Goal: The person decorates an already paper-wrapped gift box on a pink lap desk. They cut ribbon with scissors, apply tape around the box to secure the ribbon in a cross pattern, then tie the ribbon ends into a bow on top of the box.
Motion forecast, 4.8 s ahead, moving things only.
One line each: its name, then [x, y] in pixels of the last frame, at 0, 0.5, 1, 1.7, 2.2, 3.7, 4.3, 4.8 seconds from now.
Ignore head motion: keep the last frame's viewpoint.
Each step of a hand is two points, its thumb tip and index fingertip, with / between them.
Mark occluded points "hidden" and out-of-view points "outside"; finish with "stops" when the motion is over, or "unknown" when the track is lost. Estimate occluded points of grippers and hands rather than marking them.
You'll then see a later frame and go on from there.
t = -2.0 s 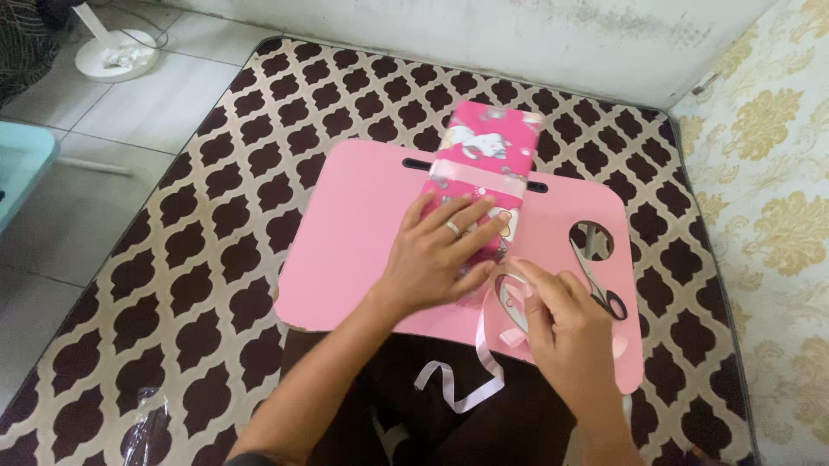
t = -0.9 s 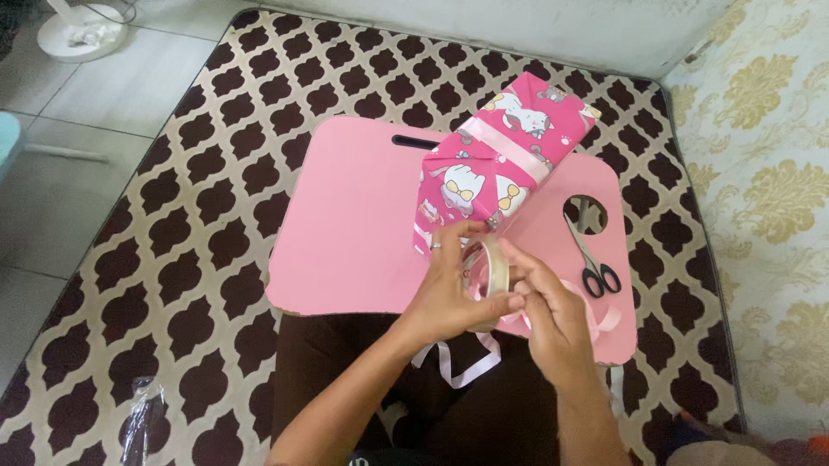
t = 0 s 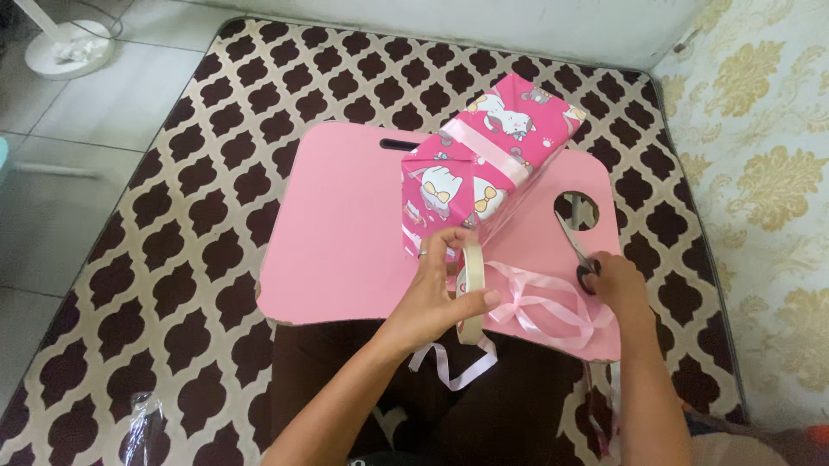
pink cat-print gift box: [487, 163] [487, 163] [487, 163] [487, 163] [487, 163] [447, 166] stops
roll of clear tape: [469, 293] [472, 294] [474, 295] [471, 294] [461, 296] [469, 322] [472, 304] [476, 322]
black-handled scissors: [582, 258] [596, 289] [575, 259] [566, 261] [598, 251] [596, 261] stops
left hand: [493, 301]/[466, 236] [495, 303]/[477, 238] [495, 301]/[479, 241] [490, 299]/[476, 239] [480, 307]/[465, 242] [484, 358]/[485, 269] [499, 340]/[461, 247] [466, 280]/[461, 282]
right hand: [584, 278]/[591, 262] [607, 297]/[585, 284] [589, 286]/[565, 260] [582, 275]/[561, 260] [603, 270]/[606, 255] [540, 174]/[534, 166] [509, 328]/[495, 298] [460, 371]/[462, 352]

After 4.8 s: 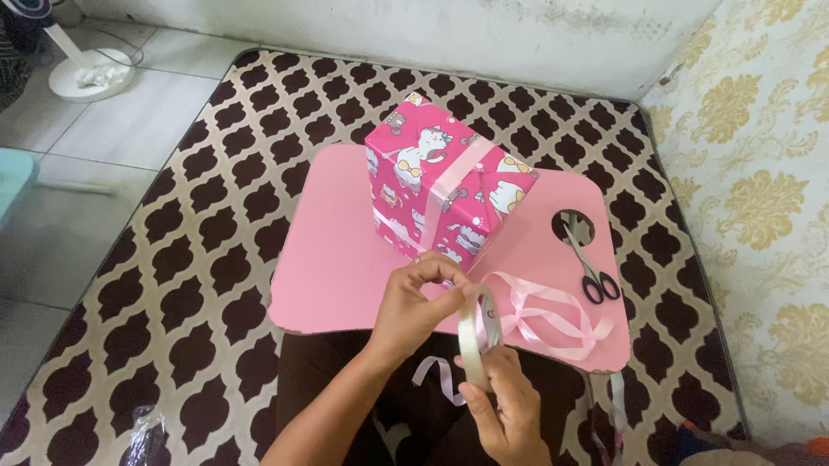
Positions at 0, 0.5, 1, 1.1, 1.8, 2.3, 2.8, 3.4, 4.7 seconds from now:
roll of clear tape: [479, 334] [490, 318] [492, 285] [492, 285] [488, 289] [489, 290] [490, 290] [480, 294] [465, 281]
black-handled scissors: [591, 272] [591, 272] [591, 272] [591, 272] [591, 272] [591, 272] [591, 272] [588, 270] [571, 263]
left hand: [469, 293]/[465, 294] [484, 185]/[476, 187] [478, 169]/[469, 168] [478, 173]/[469, 171] [459, 169]/[473, 159] [478, 244]/[495, 218] [483, 288]/[459, 238] [499, 295]/[476, 244] [480, 275]/[473, 233]
right hand: [464, 383]/[466, 364] [485, 362]/[507, 314] [489, 310]/[502, 268] [492, 310]/[503, 268] [490, 311]/[501, 271] [490, 316]/[503, 276] [486, 318]/[516, 284] [597, 281]/[603, 267] [597, 290]/[573, 265]

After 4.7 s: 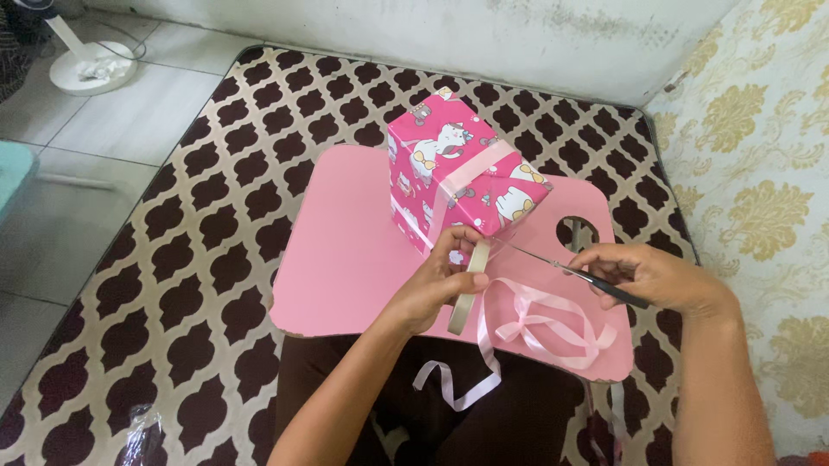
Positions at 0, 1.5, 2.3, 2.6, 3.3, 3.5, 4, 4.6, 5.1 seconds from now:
pink cat-print gift box: [464, 179] [464, 179] [477, 192] [482, 192] [470, 205] [467, 197] [459, 204] [446, 191] [446, 191]
roll of clear tape: [468, 286] [458, 296] [413, 265] [422, 283] [455, 324] [431, 317] [462, 380] [481, 335] [488, 351]
black-handled scissors: [576, 272] [600, 282] stops
left hand: [483, 281]/[476, 237] [468, 299]/[465, 248] [425, 275]/[409, 215] [431, 300]/[422, 233] [460, 351]/[464, 273] [437, 339]/[440, 264] [458, 418]/[491, 336] [496, 366]/[472, 275] [461, 295]/[460, 294]
right hand: [599, 297]/[575, 271] [591, 236]/[591, 225] [555, 215]/[555, 205] [563, 189]/[569, 187] [548, 156]/[550, 155] [549, 161]/[555, 164] [480, 200]/[499, 151] [563, 250]/[558, 232] [472, 408]/[486, 391]

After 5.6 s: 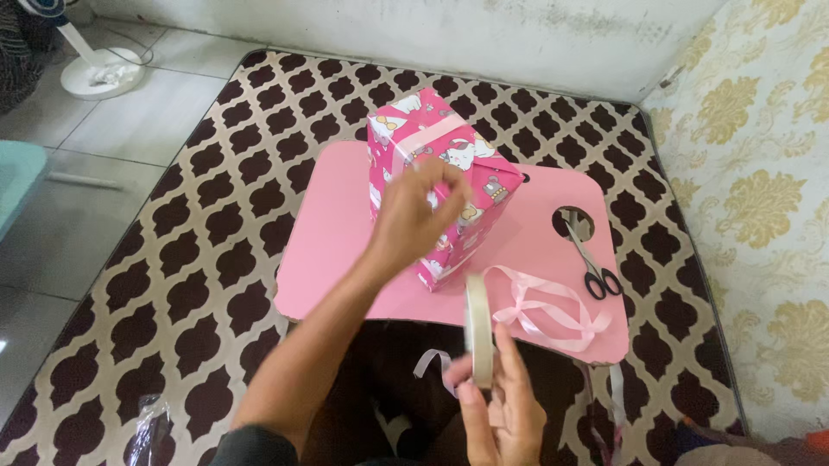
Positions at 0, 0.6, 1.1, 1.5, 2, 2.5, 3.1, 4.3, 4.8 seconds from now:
pink cat-print gift box: [443, 179] [443, 179] [443, 179] [443, 179] [443, 179] [443, 185] [442, 176] [475, 189] [484, 193]
roll of clear tape: [478, 330] [479, 253] [483, 268] [484, 267] [480, 275] [480, 278] [475, 278] [421, 300] [424, 300]
black-handled scissors: [593, 268] [593, 268] [593, 268] [593, 268] [593, 268] [593, 268] [593, 268] [598, 277] [560, 337]
left hand: [459, 191]/[458, 192] [477, 137]/[469, 137] [469, 135]/[464, 138] [472, 137]/[463, 136] [472, 139]/[472, 134] [483, 206]/[468, 168] [460, 229]/[442, 215] [432, 283]/[447, 260] [431, 278]/[453, 255]
right hand: [464, 383]/[488, 333] [477, 292]/[486, 246] [485, 314]/[486, 265] [487, 311]/[487, 267] [481, 313]/[479, 271] [477, 315]/[476, 274] [469, 322]/[468, 287] [596, 303]/[611, 292] [577, 344]/[564, 350]

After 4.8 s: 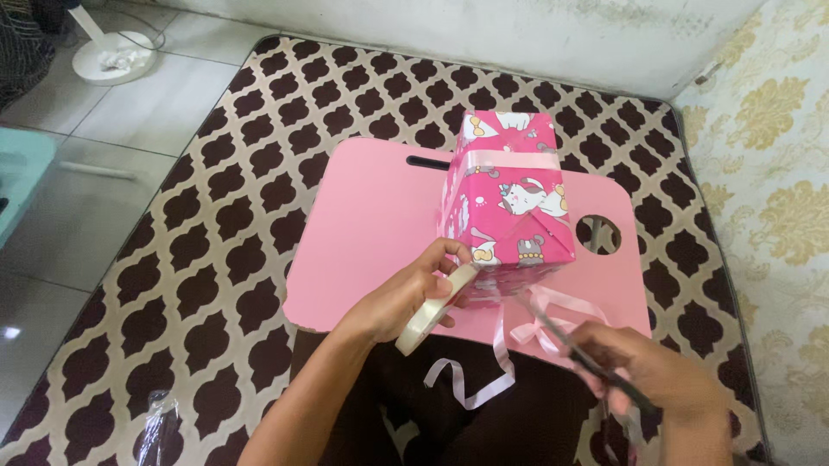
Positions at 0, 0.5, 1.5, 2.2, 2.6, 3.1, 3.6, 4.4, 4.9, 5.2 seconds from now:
pink cat-print gift box: [505, 201] [507, 197] [507, 197] [517, 176] [524, 177] stops
roll of clear tape: [437, 309] [438, 309] [450, 329] [449, 273] [445, 268] [471, 283] [496, 301] [571, 305] [579, 294] [583, 290]
black-handled scissors: [578, 352] [556, 328] [611, 266] [628, 278] stops
left hand: [446, 288]/[469, 262] [447, 289]/[468, 259] [463, 313]/[483, 282] [457, 247]/[470, 231] [452, 241]/[469, 221] [472, 287]/[462, 227] [475, 253]/[470, 237] [515, 158]/[511, 135] [497, 120]/[504, 101] [502, 150]/[523, 132]
right hand: [594, 359]/[579, 362] [567, 359]/[545, 328] [620, 282]/[626, 273] [497, 219]/[466, 195] [534, 193]/[524, 169] [486, 308]/[482, 280] [493, 340]/[490, 325] [570, 318]/[593, 290] [598, 281]/[596, 252] [604, 280]/[599, 252]

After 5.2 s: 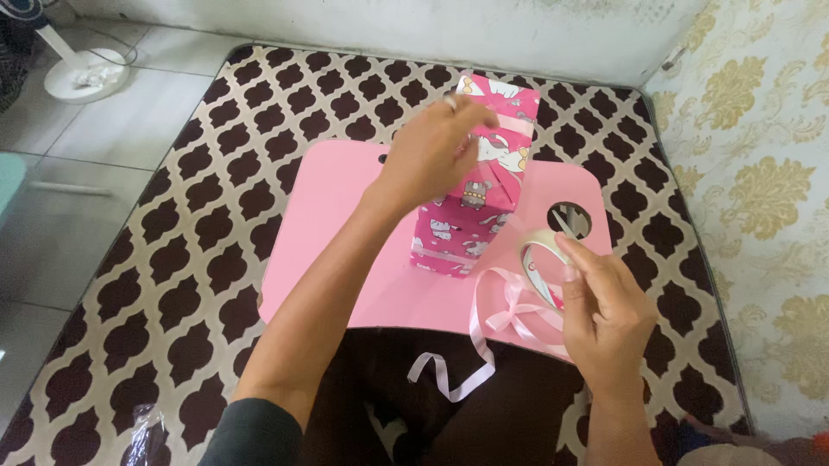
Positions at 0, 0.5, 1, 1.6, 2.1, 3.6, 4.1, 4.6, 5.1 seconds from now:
roll of clear tape: [552, 274] [578, 251] [573, 236] [569, 307] [479, 366] [509, 384] [504, 391] [505, 398] [489, 381]
left hand: [470, 143]/[487, 124] [499, 219]/[497, 145] [502, 184]/[490, 174] [491, 206]/[482, 187] [490, 321]/[491, 323] [468, 332]/[479, 320] [471, 312]/[475, 307] [478, 324]/[487, 322] [458, 332]/[480, 334]
right hand: [571, 263]/[565, 236] [606, 239]/[607, 213] [610, 216]/[604, 196] [615, 334]/[626, 300] [512, 348]/[494, 320] [533, 358]/[529, 378] [523, 360]/[521, 377] [502, 372]/[503, 358] [498, 381]/[493, 367]

